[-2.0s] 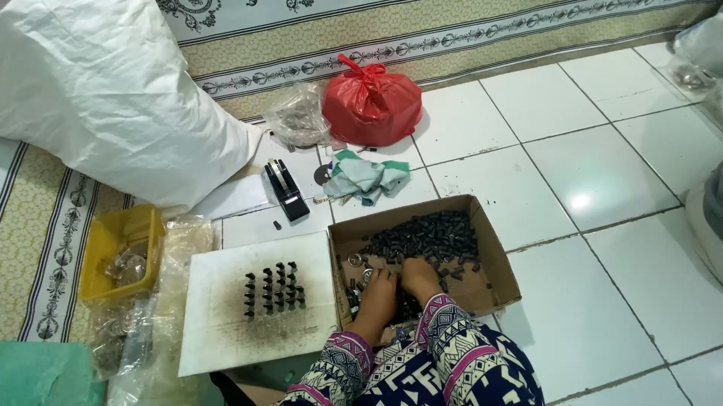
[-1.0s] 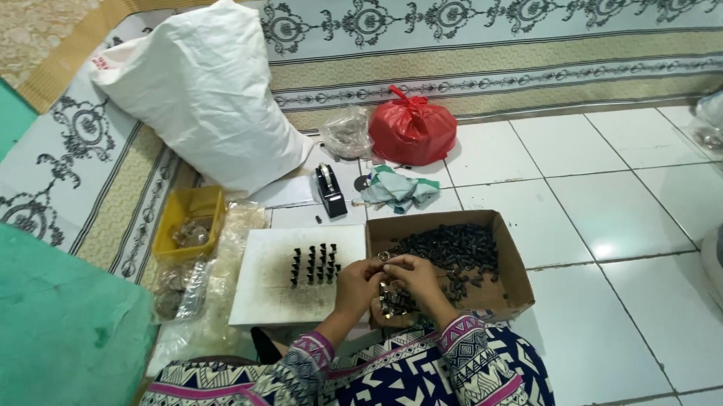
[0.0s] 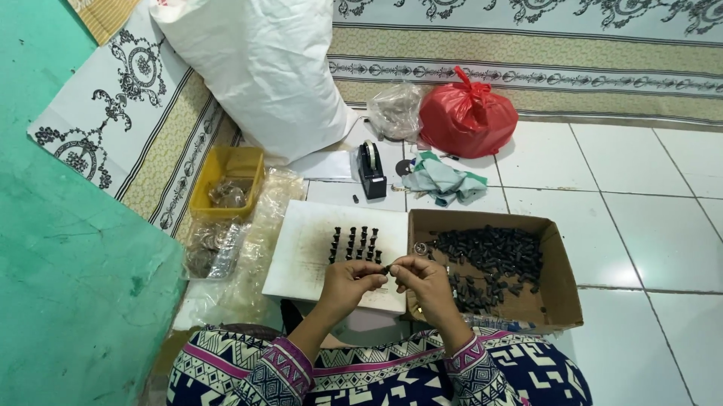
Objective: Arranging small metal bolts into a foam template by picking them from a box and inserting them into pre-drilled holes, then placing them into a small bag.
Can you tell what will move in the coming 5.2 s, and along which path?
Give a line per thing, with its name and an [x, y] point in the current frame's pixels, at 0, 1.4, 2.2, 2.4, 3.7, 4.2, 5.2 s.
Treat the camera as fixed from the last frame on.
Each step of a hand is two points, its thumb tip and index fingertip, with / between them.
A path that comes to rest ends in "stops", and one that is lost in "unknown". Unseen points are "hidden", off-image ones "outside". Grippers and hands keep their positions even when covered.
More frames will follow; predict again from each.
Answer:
small black bolt: [386, 270] [386, 287] [383, 246] [385, 236] [377, 242] stops
left hand: [381, 281]/[382, 270] [382, 289]/[383, 283] [380, 254]/[382, 242] [373, 236]/[380, 224] [397, 258]/[410, 252] [447, 286]/[457, 281] [462, 281]/[459, 275]
right hand: [391, 269]/[390, 266] [390, 286]/[391, 285] [387, 251]/[389, 244] [388, 237]/[390, 230] [441, 236]/[440, 224] [480, 268]/[481, 263] [469, 256]/[469, 256]

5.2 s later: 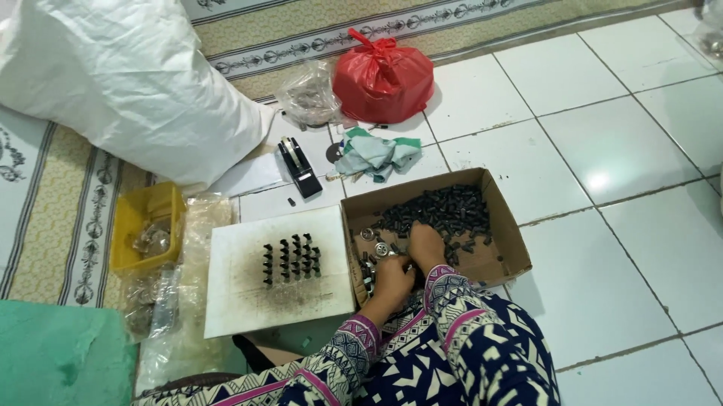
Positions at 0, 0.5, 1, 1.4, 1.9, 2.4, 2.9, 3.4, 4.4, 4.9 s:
small black bolt: hidden [344, 266] [312, 298] [315, 285] [311, 295] [321, 305] [322, 302] [324, 298] [319, 291] [305, 243]
left hand: [412, 269]/[409, 262] [344, 278]/[340, 271] [304, 310]/[302, 303] [298, 308]/[299, 296] [299, 308]/[301, 296] [310, 316]/[313, 305] [307, 311]/[307, 305] [310, 308]/[309, 301] [307, 300]/[306, 294] [290, 255]/[295, 245]
right hand: [418, 237]/[419, 236] [346, 270]/[345, 262] [309, 303]/[311, 294] [308, 289]/[310, 285] [306, 299]/[307, 295] [316, 310]/[314, 306] [314, 306]/[318, 298] [317, 300]/[319, 294] [315, 294]/[316, 291] [304, 251]/[304, 241]

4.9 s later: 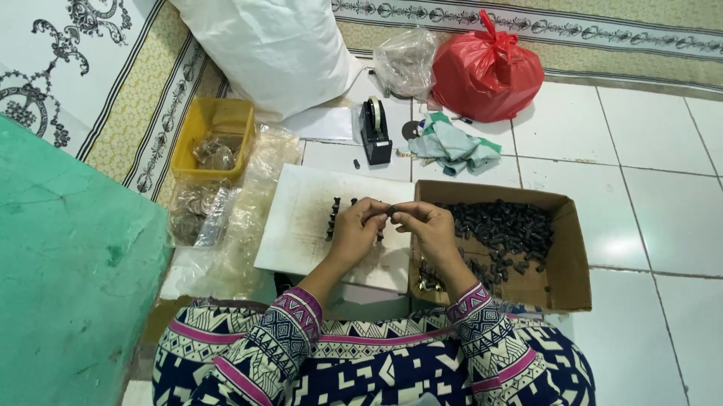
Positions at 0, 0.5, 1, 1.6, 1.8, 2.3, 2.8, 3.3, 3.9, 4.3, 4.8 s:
small black bolt: hidden hidden hidden hidden hidden hidden [470, 232] [451, 237] [400, 245] [386, 251] [386, 255]
left hand: [381, 216]/[388, 208] [381, 200]/[394, 191] [381, 202]/[395, 193] [448, 253]/[459, 246] [468, 259]/[470, 253] [459, 251]/[453, 242] [471, 245]/[466, 238] [435, 245]/[437, 237] [387, 262]/[382, 251] stops
right hand: [394, 217]/[395, 207] [395, 208]/[393, 202] [405, 212]/[401, 198] [513, 252]/[516, 241] [489, 247]/[488, 238] [466, 243]/[462, 239] [468, 239]/[468, 233] [440, 241]/[443, 233] [401, 244]/[402, 239] [388, 250]/[390, 246] [390, 250]/[389, 252]

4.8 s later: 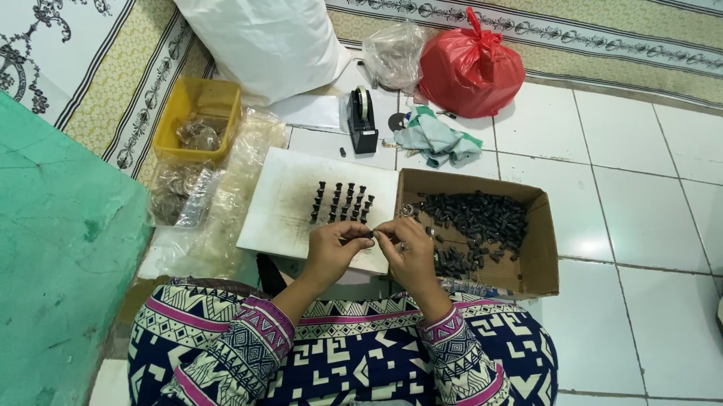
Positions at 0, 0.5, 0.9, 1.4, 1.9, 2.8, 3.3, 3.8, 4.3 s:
small black bolt: [372, 235] [372, 238] [375, 245] [377, 249] [375, 213] [375, 186] stops
left hand: [372, 241]/[370, 231] [369, 245]/[370, 236] [374, 251]/[373, 241] [375, 255]/[375, 237] [370, 219]/[372, 206] [367, 183]/[380, 174] [376, 191]/[388, 183] [418, 230]/[431, 222] [453, 247]/[453, 242]
right hand: [375, 231]/[375, 232] [377, 237]/[379, 237] [381, 247]/[379, 245] [380, 250]/[380, 247] [378, 224]/[381, 212] [382, 191]/[381, 182] [412, 182]/[412, 170] [492, 237]/[494, 227] [466, 239]/[462, 239]

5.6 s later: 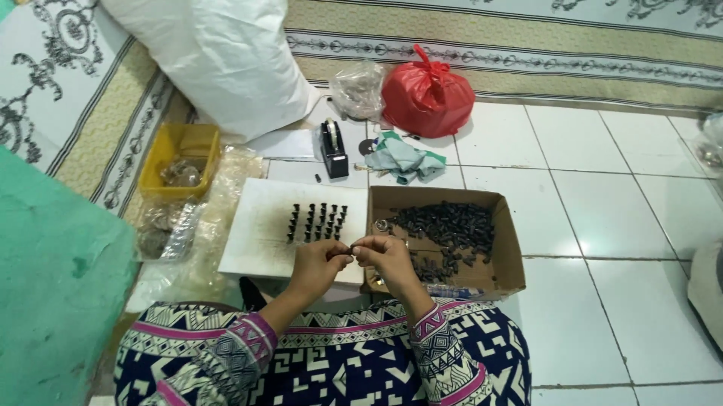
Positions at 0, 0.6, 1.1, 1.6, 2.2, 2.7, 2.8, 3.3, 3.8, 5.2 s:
small black bolt: [351, 249] [333, 253] [334, 267] [338, 273] [299, 240] [272, 228] stops
left hand: [348, 259]/[348, 253] [329, 264]/[327, 253] [327, 270]/[331, 264] [330, 276]/[333, 270] [292, 252]/[295, 241] [258, 227]/[255, 213] [255, 222]/[254, 209] [259, 216]/[260, 205] [322, 247]/[329, 239] [404, 266]/[403, 255]
right hand: [351, 252]/[354, 246] [334, 253]/[338, 249] [338, 268]/[338, 264] [340, 275]/[343, 267] [300, 240]/[304, 233] [271, 226]/[273, 222] [270, 229]/[269, 225] [280, 229]/[276, 222] [417, 244]/[418, 232] [419, 260]/[423, 262]

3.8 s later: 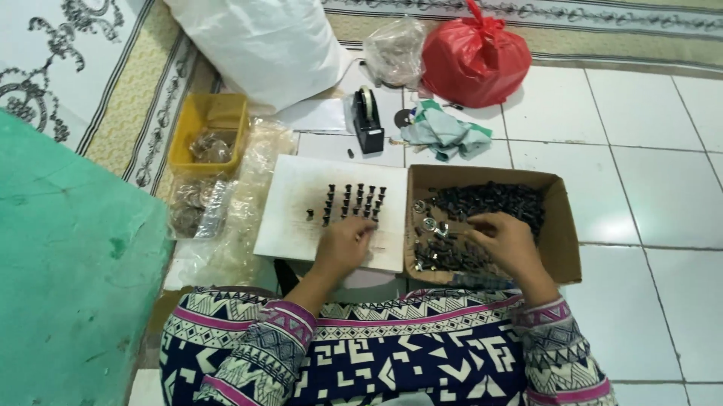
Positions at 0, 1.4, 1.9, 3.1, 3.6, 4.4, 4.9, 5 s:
small black bolt: hidden hidden [446, 236] [374, 253] [375, 268] [375, 268] [369, 253] [357, 235]
left hand: [367, 234]/[374, 227] [444, 253]/[444, 241] [450, 249]/[450, 232] [371, 262]/[370, 251] [372, 273]/[375, 266] [368, 274]/[371, 268] [357, 258]/[363, 251] [345, 242]/[351, 234]
right hand: [470, 235]/[470, 222] [459, 246]/[462, 248] [448, 238]/[450, 234] [379, 250]/[379, 249] [380, 269]/[381, 265] [375, 267]/[380, 264] [369, 249]/[370, 245] [360, 236]/[359, 229]

